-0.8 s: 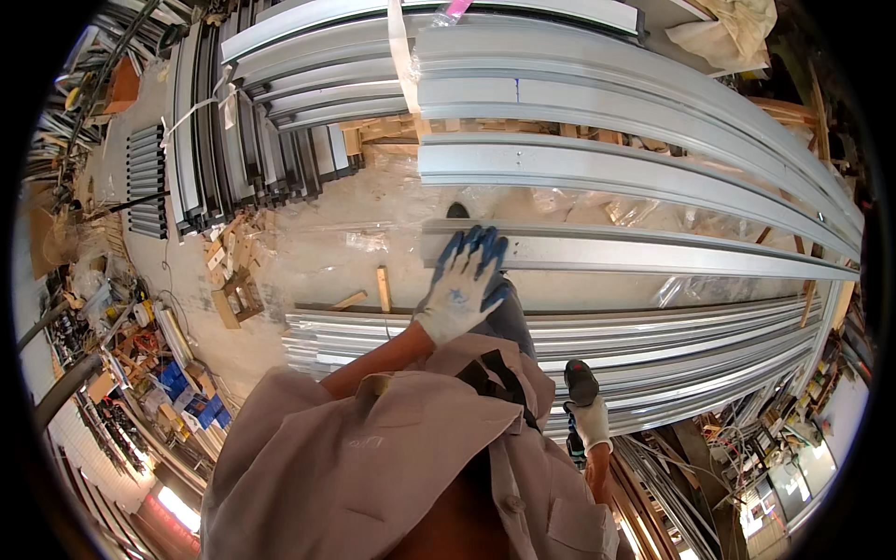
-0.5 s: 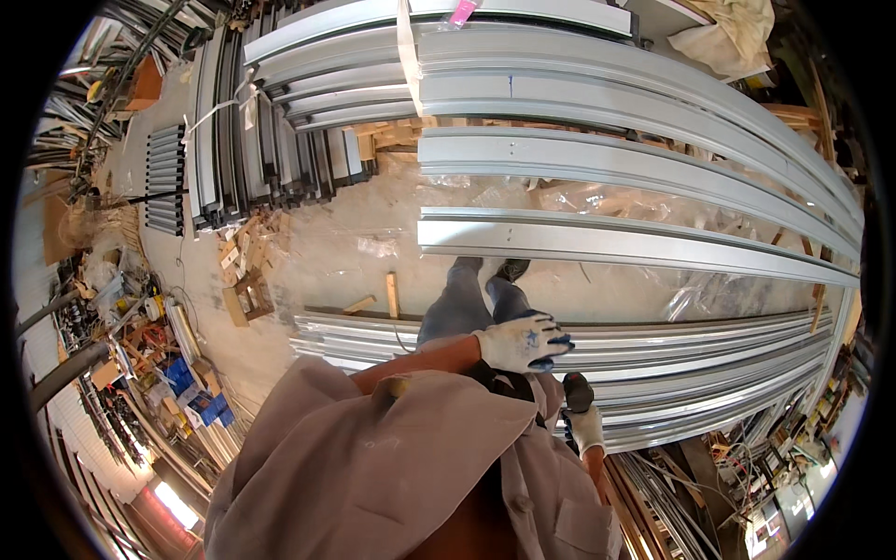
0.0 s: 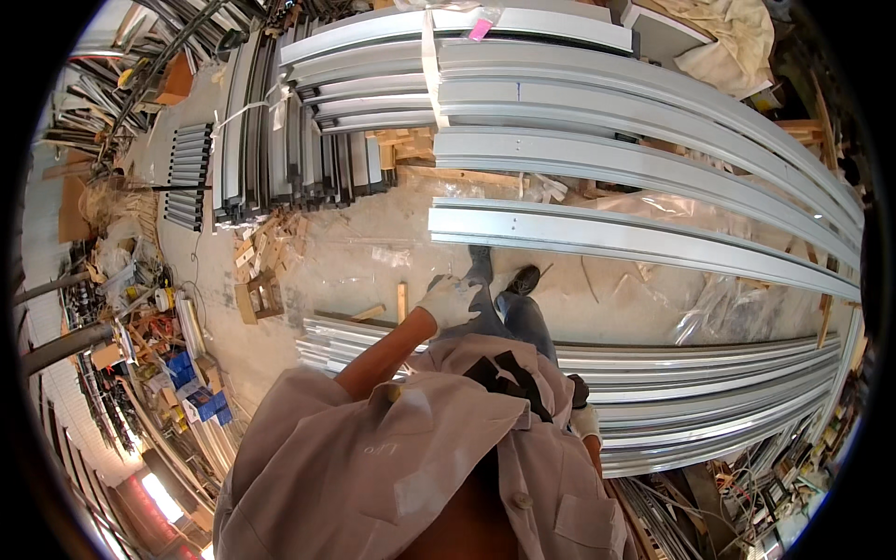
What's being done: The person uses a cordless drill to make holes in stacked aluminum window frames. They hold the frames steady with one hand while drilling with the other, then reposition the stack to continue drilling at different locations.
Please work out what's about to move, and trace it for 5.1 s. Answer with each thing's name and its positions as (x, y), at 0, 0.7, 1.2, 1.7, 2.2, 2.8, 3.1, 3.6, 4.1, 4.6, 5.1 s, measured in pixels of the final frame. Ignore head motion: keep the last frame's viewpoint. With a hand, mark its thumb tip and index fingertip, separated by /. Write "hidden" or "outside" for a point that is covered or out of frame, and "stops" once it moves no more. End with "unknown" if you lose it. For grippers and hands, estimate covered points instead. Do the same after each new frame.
teal and black cordless drill: (577, 393) (567, 386) (497, 378) (449, 373) (404, 367) hidden hidden hidden hidden hidden (312, 282)
long silver aluminum frame profile: (651, 168) (651, 168) (651, 168) (697, 181) (735, 198) (764, 213) (768, 221) (743, 241) (760, 251) (757, 227) (757, 369)
left hand: (477, 316)/(476, 289) (449, 276)/(454, 255) (451, 177)/(459, 146) (485, 172)/(494, 129) (489, 156)/(512, 111) (528, 140)/(543, 108) (524, 167)/(539, 125) (513, 191)/(533, 140) (521, 175)/(539, 134) (562, 142)/(569, 123) (554, 297)/(586, 300)
right hand: (566, 408)/(571, 409) (551, 399)/(554, 402) (482, 379)/(478, 383) (442, 352)/(440, 357) (387, 358)/(383, 359) (370, 316)/(362, 316) unknown

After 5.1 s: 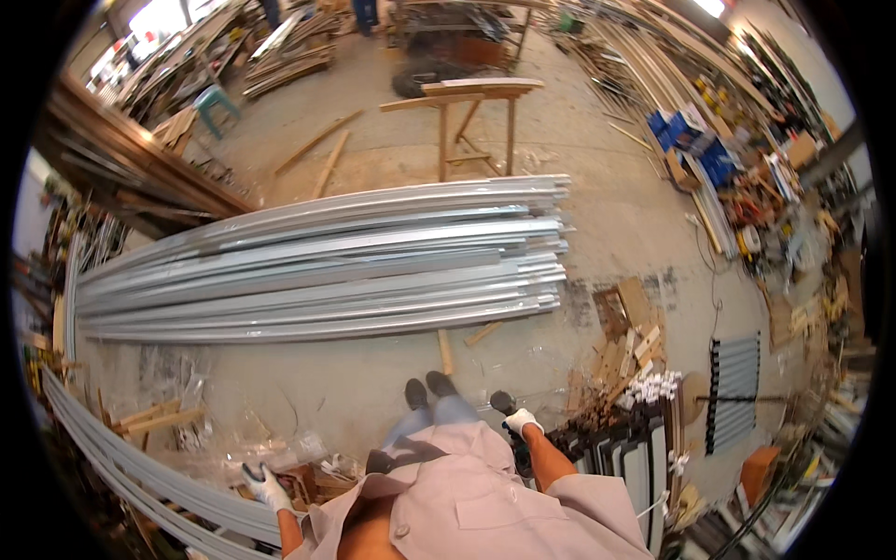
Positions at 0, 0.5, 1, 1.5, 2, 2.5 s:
teal and black cordless drill: (505, 409) (501, 441) (538, 444) (626, 338) (624, 306) (628, 304)
left hand: (260, 466)/(242, 465) (345, 383)/(346, 384) (384, 377)/(382, 383) (486, 385)/(470, 385) (508, 390)/(491, 396) (535, 365)/(522, 370)
right hand: (504, 425)/(507, 427) (488, 452)/(498, 457) (533, 441)/(529, 445) (624, 347)/(634, 340) (626, 318)/(633, 305) (623, 320)/(631, 312)

